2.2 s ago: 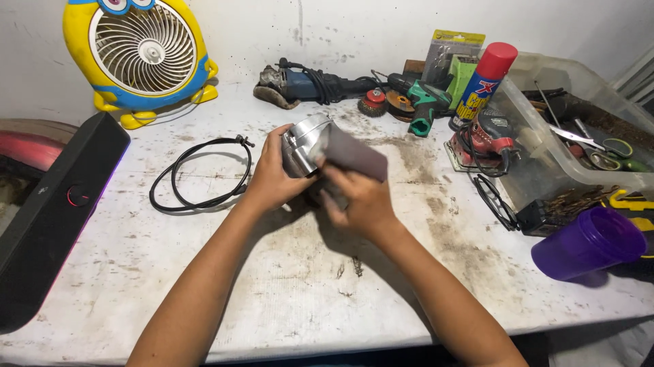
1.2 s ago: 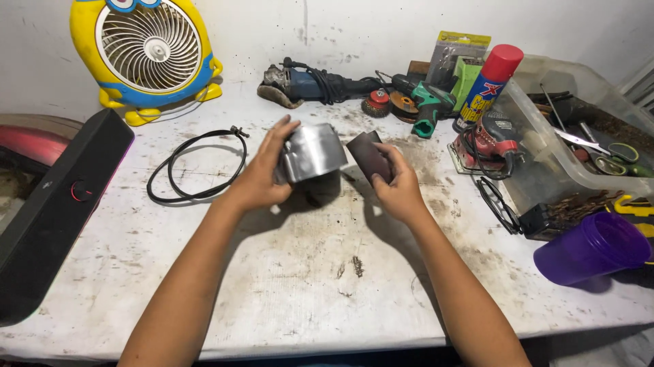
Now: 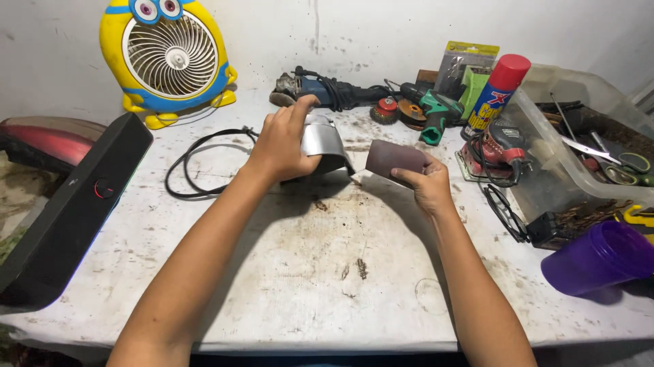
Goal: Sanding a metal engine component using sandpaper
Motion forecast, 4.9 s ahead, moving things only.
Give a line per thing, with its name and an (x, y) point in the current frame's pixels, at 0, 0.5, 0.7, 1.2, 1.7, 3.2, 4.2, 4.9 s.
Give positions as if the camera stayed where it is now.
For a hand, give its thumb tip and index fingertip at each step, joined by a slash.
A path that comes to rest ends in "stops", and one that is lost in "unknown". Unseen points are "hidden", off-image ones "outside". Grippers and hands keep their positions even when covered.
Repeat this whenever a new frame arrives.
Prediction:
silver metal engine component with black cable: (323, 146) (338, 165) (346, 169) (331, 164) (316, 161) stops
sheet of sandpaper: (393, 162) (397, 172) (394, 178) (384, 173) (380, 168) (364, 169) (376, 166) (375, 162)
left hand: (314, 152)/(317, 103) (336, 186)/(331, 127) (343, 189)/(339, 139) (334, 183)/(323, 135) (315, 175)/(301, 130) (319, 174)/(302, 133) stops
right hand: (390, 172)/(403, 152) (374, 190)/(363, 156) (372, 194)/(362, 155) (358, 197)/(351, 151) (362, 193)/(343, 153) (350, 197)/(322, 170) (360, 191)/(336, 169) (366, 187)/(342, 163)

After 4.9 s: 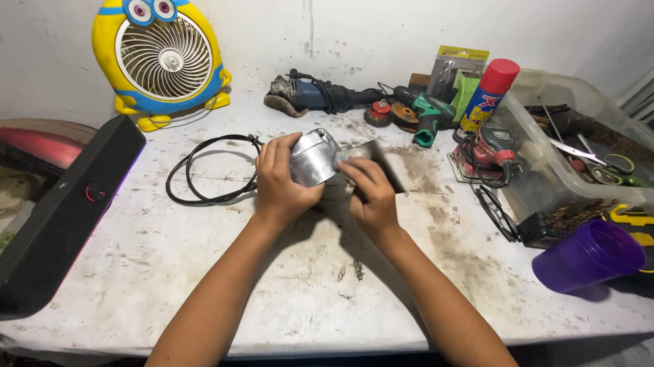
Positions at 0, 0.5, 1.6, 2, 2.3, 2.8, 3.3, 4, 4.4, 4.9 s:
sheet of sandpaper: (371, 163) (358, 167) (380, 162) (371, 167) (372, 166) (385, 165) (386, 160) (360, 160) (373, 159) (359, 173)
left hand: (317, 178)/(301, 135) (318, 180)/(299, 137) (310, 189)/(304, 141) (300, 179)/(294, 136) (300, 173)/(289, 131) (303, 175)/(292, 134) (306, 180)/(294, 136) (312, 184)/(290, 129) (311, 195)/(295, 136) (316, 195)/(302, 136)
right hand: (362, 188)/(338, 164) (344, 200)/(319, 175) (364, 189)/(340, 166) (360, 192)/(330, 171) (358, 192)/(331, 166) (369, 189)/(345, 161) (372, 182)/(347, 155) (342, 188)/(323, 164) (357, 183)/(340, 159) (338, 199)/(318, 179)

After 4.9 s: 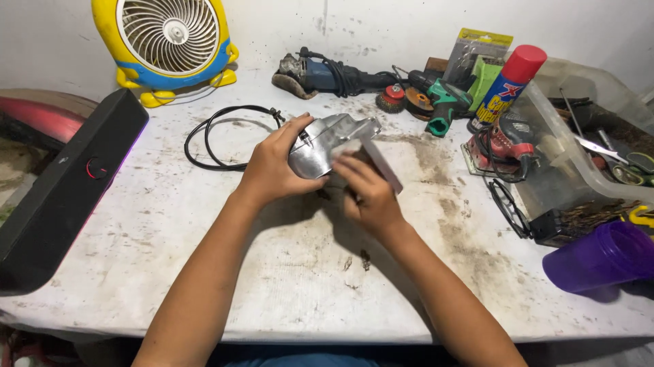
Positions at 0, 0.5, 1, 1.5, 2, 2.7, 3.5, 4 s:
sheet of sandpaper: (372, 161) (390, 147) (368, 164) (391, 151) (381, 151) (388, 147) (365, 158) (375, 154)
right hand: (348, 187)/(329, 165) (371, 168)/(353, 150) (344, 189)/(322, 169) (366, 175)/(348, 157) (362, 177)/(343, 162) (370, 169)/(352, 152) (345, 188)/(325, 166) (360, 177)/(337, 159)

